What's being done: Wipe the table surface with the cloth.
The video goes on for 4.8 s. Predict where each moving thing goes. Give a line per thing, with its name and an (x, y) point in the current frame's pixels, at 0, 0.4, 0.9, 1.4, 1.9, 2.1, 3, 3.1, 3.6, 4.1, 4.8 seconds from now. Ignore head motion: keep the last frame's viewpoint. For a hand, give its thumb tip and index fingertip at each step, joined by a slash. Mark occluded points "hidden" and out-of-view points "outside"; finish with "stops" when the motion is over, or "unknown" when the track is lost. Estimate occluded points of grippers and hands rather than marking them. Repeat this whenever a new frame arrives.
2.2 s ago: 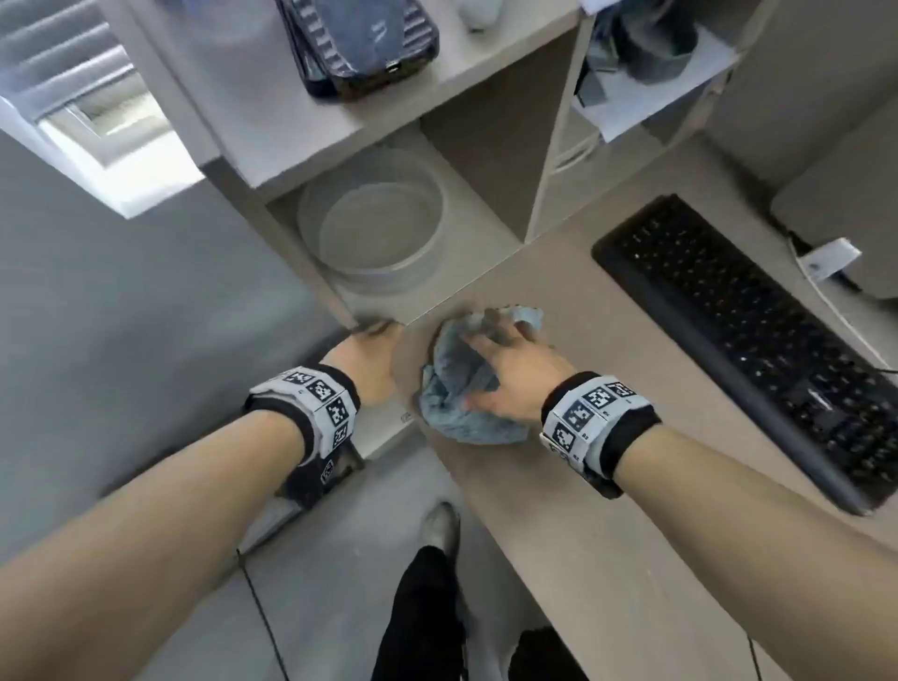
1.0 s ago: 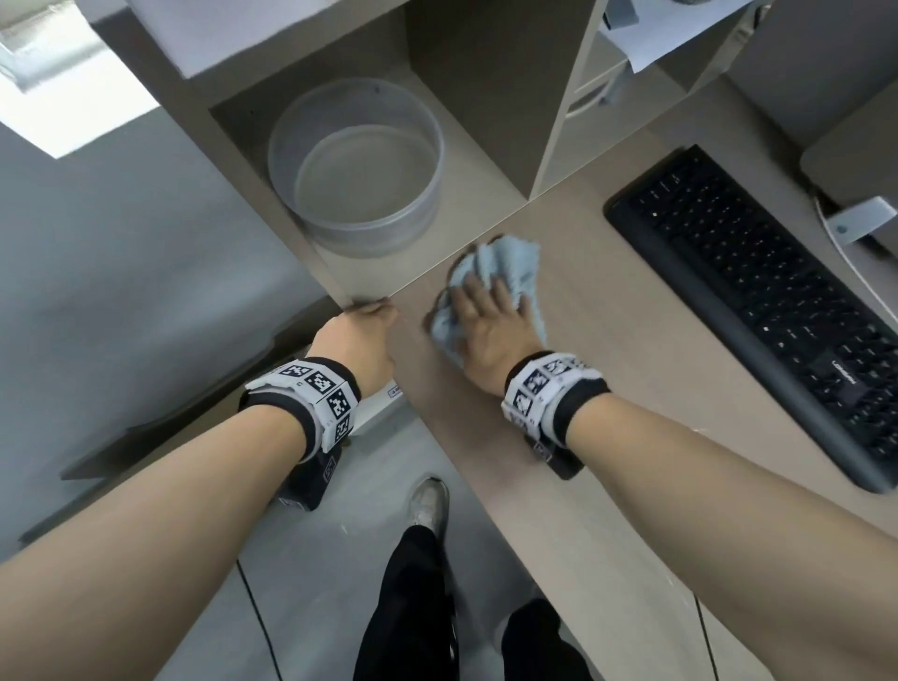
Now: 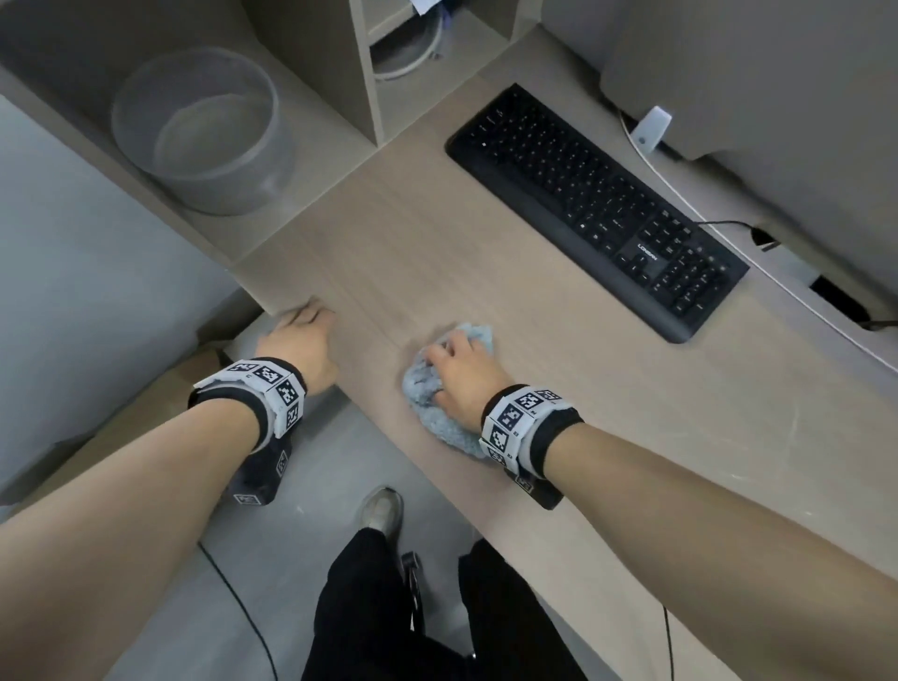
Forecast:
light blue cloth: (442, 389) (526, 358) (464, 293) (440, 344) (460, 423) (452, 419) (489, 421) (455, 427) (694, 452) (796, 465) (752, 405)
left hand: (324, 362)/(331, 313) (307, 361)/(331, 311) (287, 351)/(299, 299) (294, 360)/(303, 307) (341, 385)/(364, 340) (337, 382)/(370, 332) (356, 364)/(390, 331) (358, 358)/(382, 328) (477, 360)/(501, 329) (577, 346)/(593, 316) (585, 354)/(592, 318)
right hand: (444, 391)/(432, 355) (530, 341)/(534, 320) (451, 288)/(471, 263) (440, 351)/(443, 319) (462, 428)/(476, 393) (464, 422)/(475, 398) (512, 450)/(509, 408) (478, 458)/(468, 412) (645, 442)/(704, 440) (765, 476)/(823, 454) (723, 428)/(766, 388)

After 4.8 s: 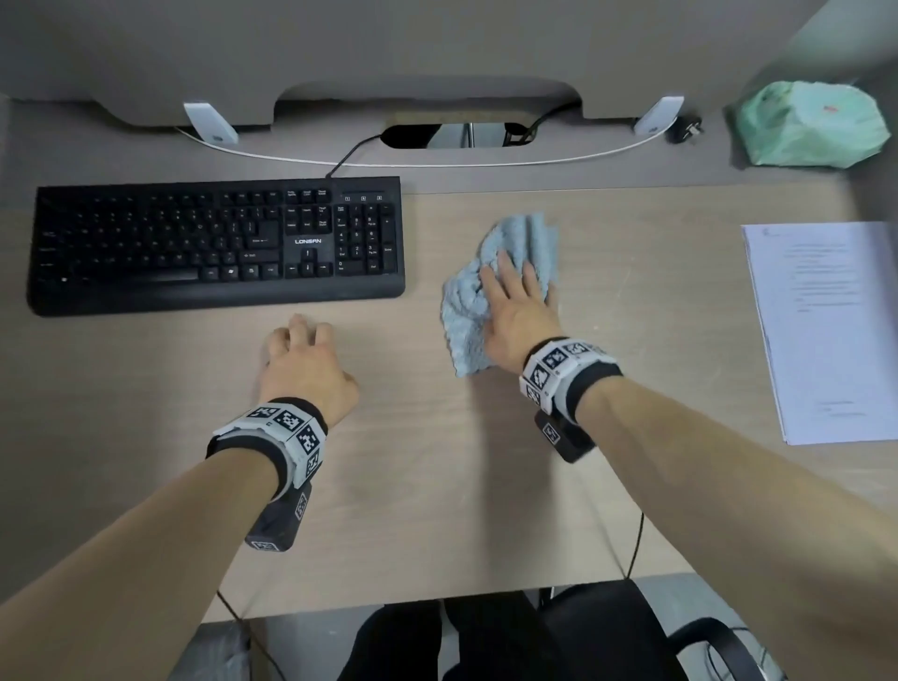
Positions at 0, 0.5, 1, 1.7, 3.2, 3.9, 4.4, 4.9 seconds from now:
light blue cloth: (494, 288) (553, 303) (566, 376) (377, 511) (502, 544) (634, 534) (702, 487) (670, 414)
left hand: (338, 376)/(322, 336) (350, 368)/(321, 336) (329, 374)/(315, 330) (309, 458)/(321, 408) (260, 514)/(270, 465) (363, 489)/(392, 442) (438, 447)/(455, 406) (506, 387)/(524, 345)
right hand: (490, 326)/(493, 264) (527, 343)/(547, 283) (533, 413)/(563, 352) (380, 567)/(374, 485) (478, 568)/(509, 533) (623, 532)/(651, 525) (647, 509)/(675, 484) (639, 465)/(665, 413)

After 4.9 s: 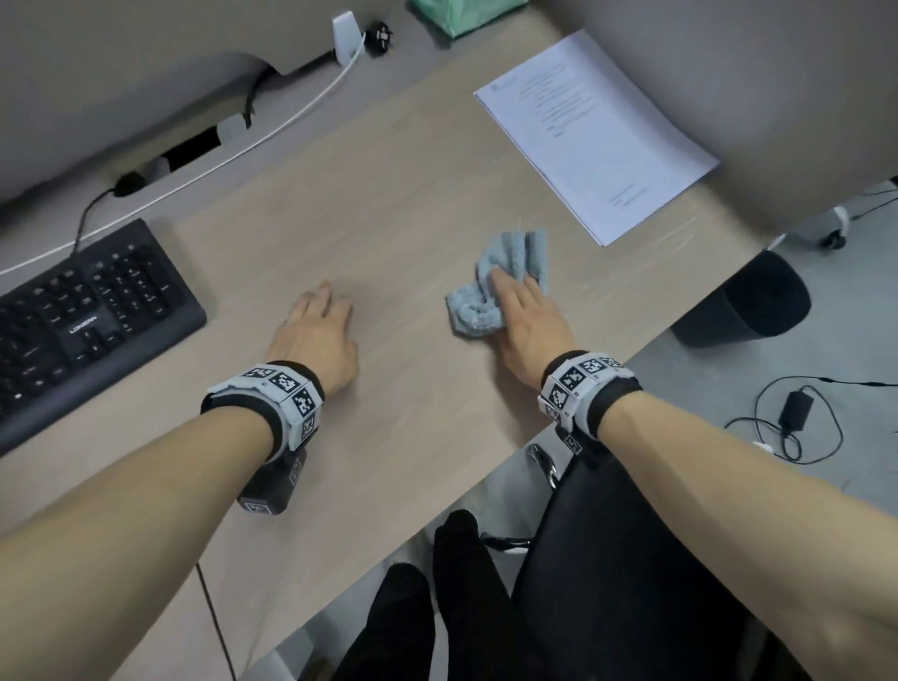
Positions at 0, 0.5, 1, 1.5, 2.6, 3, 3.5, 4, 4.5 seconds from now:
light blue cloth: (498, 281) (505, 214) (489, 172) (480, 174) (475, 285) (566, 318) (656, 261) (654, 244) (692, 227)
left hand: (346, 342)/(344, 298) (348, 300)/(338, 262) (353, 296)/(338, 259) (358, 296)/(339, 257) (361, 306)/(343, 260) (437, 324)/(434, 284) (456, 317)/(453, 282) (493, 295)/(486, 256) (498, 295)/(489, 261)
right hand: (502, 338)/(495, 283) (502, 275)/(494, 240) (488, 231)/(482, 181) (474, 231)/(481, 173) (439, 333)/(468, 284) (531, 349)/(561, 309) (627, 283)/(657, 256) (629, 275)/(643, 242) (667, 259)/(679, 233)

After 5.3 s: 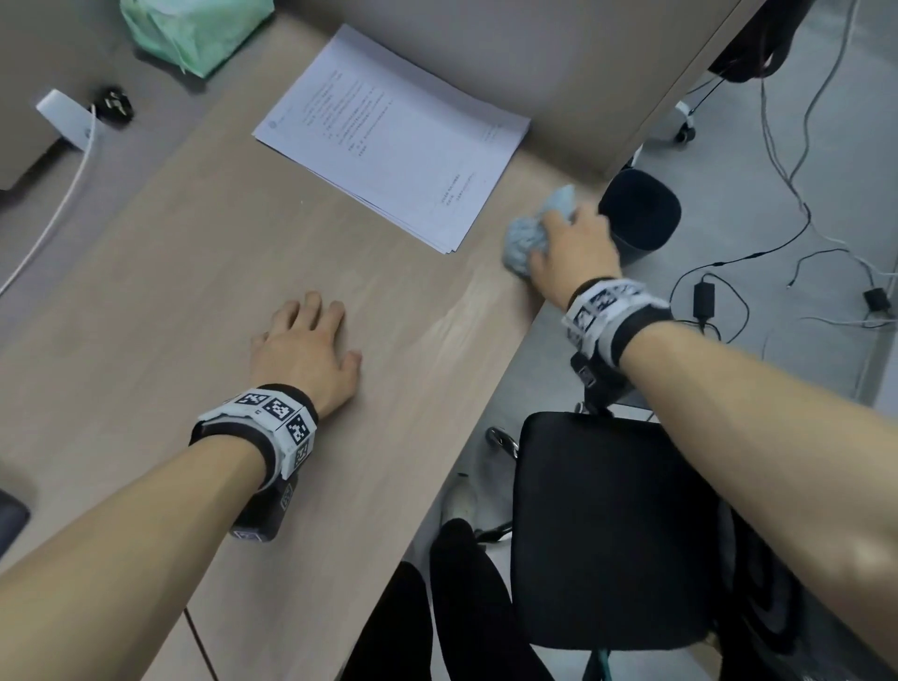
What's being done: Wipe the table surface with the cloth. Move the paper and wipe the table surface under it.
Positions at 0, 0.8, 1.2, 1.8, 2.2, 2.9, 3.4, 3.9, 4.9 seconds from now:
light blue cloth: (539, 232) (376, 341) (376, 341) (376, 341) (376, 341) (376, 341) (364, 353) (310, 223) (232, 94)
stack of white printed paper: (393, 138) (393, 138) (396, 142) (338, 139) (184, 272) (105, 424) (95, 409) stops
left hand: (356, 353)/(338, 312) (300, 343)/(307, 329) (312, 246)/(317, 242) (314, 188)/(313, 219) (137, 316)/(136, 321) (47, 504)/(60, 514) (89, 405)/(62, 417) (208, 326)/(187, 302) (158, 284)/(147, 245)
right hand: (541, 248)/(549, 230) (376, 263)/(406, 240) (501, 148)/(508, 157) (448, 144)/(451, 138) (304, 266)/(296, 259) (243, 383)/(235, 369) (358, 372)/(371, 320) (339, 289)/(303, 248) (261, 161)/(226, 109)

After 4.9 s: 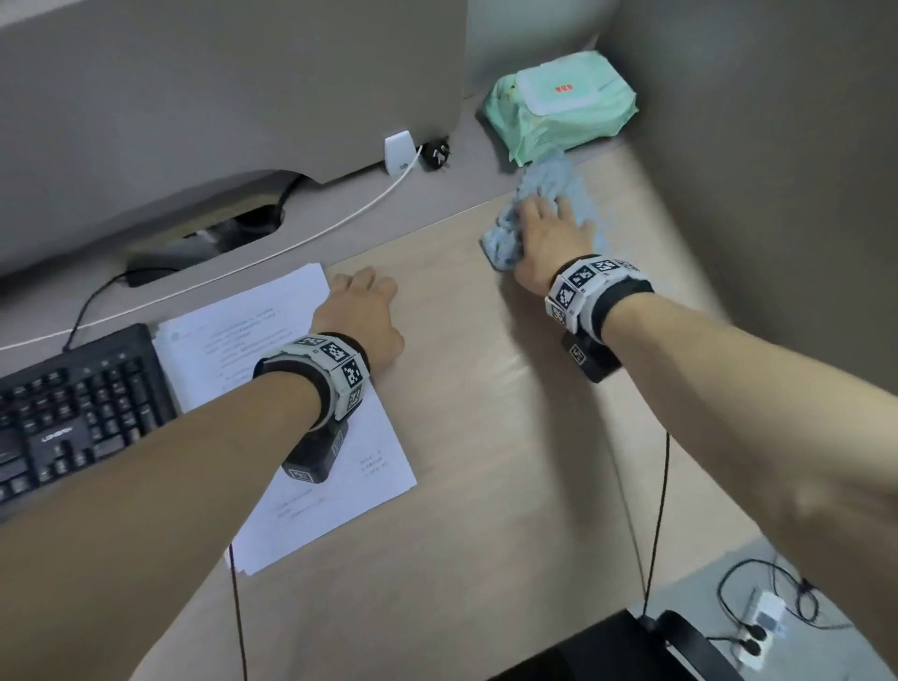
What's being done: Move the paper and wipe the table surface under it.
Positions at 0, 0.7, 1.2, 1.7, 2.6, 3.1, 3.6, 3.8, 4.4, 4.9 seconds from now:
light blue cloth: (544, 211) (557, 303) (667, 248) (552, 262) (567, 367) (681, 381) (668, 247) (693, 269) (728, 449) (675, 342)
left hand: (381, 330)/(390, 284) (398, 334)/(390, 292) (430, 290)/(421, 253) (435, 289)/(422, 250) (453, 350)/(449, 310) (455, 353)/(454, 326) (479, 335)/(468, 294) (477, 337)/(468, 293) (484, 386)/(482, 342) (485, 382)/(486, 334)
right hand: (522, 264)/(522, 204) (541, 365)/(533, 296) (620, 278)/(651, 231) (533, 322)/(517, 261) (529, 423)/(537, 346) (624, 417)/(662, 354) (622, 292)/(632, 230) (652, 310)/(671, 248) (658, 474)/(708, 418) (623, 379)/(646, 317)

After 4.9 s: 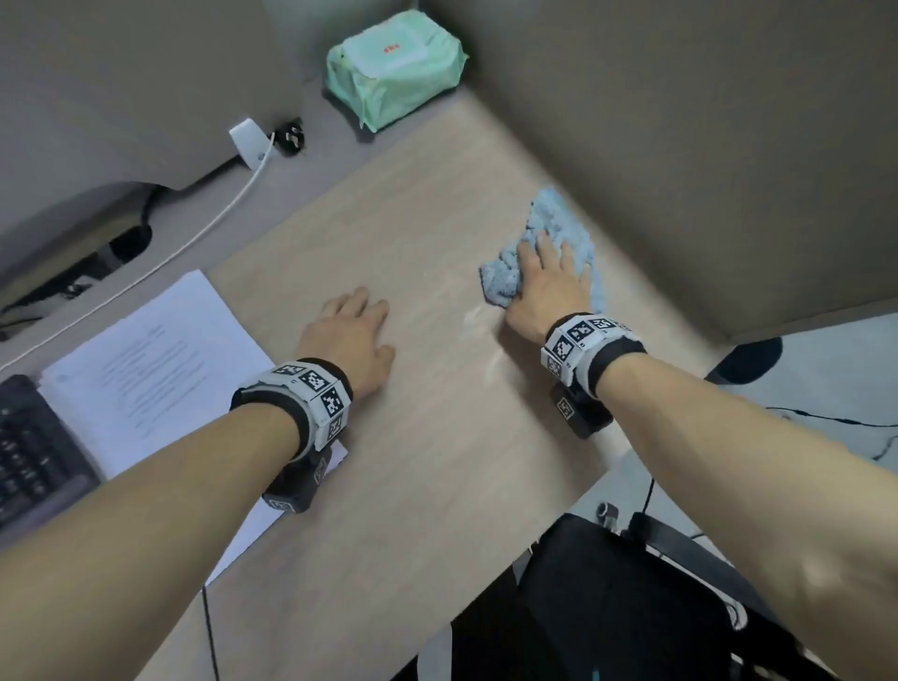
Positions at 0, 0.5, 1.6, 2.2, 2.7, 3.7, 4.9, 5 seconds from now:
light blue cloth: (547, 256) (431, 189) (324, 268) (364, 325) (438, 296) (487, 382) (432, 305) (443, 331)
left hand: (391, 340)/(383, 297) (260, 300)/(249, 287) (211, 343)/(201, 293) (248, 414)/(230, 361) (244, 415)/(230, 360) (297, 422)/(266, 384) (275, 389)/(253, 362) (277, 368)/(258, 345)
right hand: (518, 304)/(525, 244) (420, 248)/(407, 191) (335, 322)/(306, 271) (377, 379)/(362, 329) (434, 349)/(429, 300) (469, 426)/(476, 375) (429, 339)/(443, 300) (425, 364)/(445, 338)

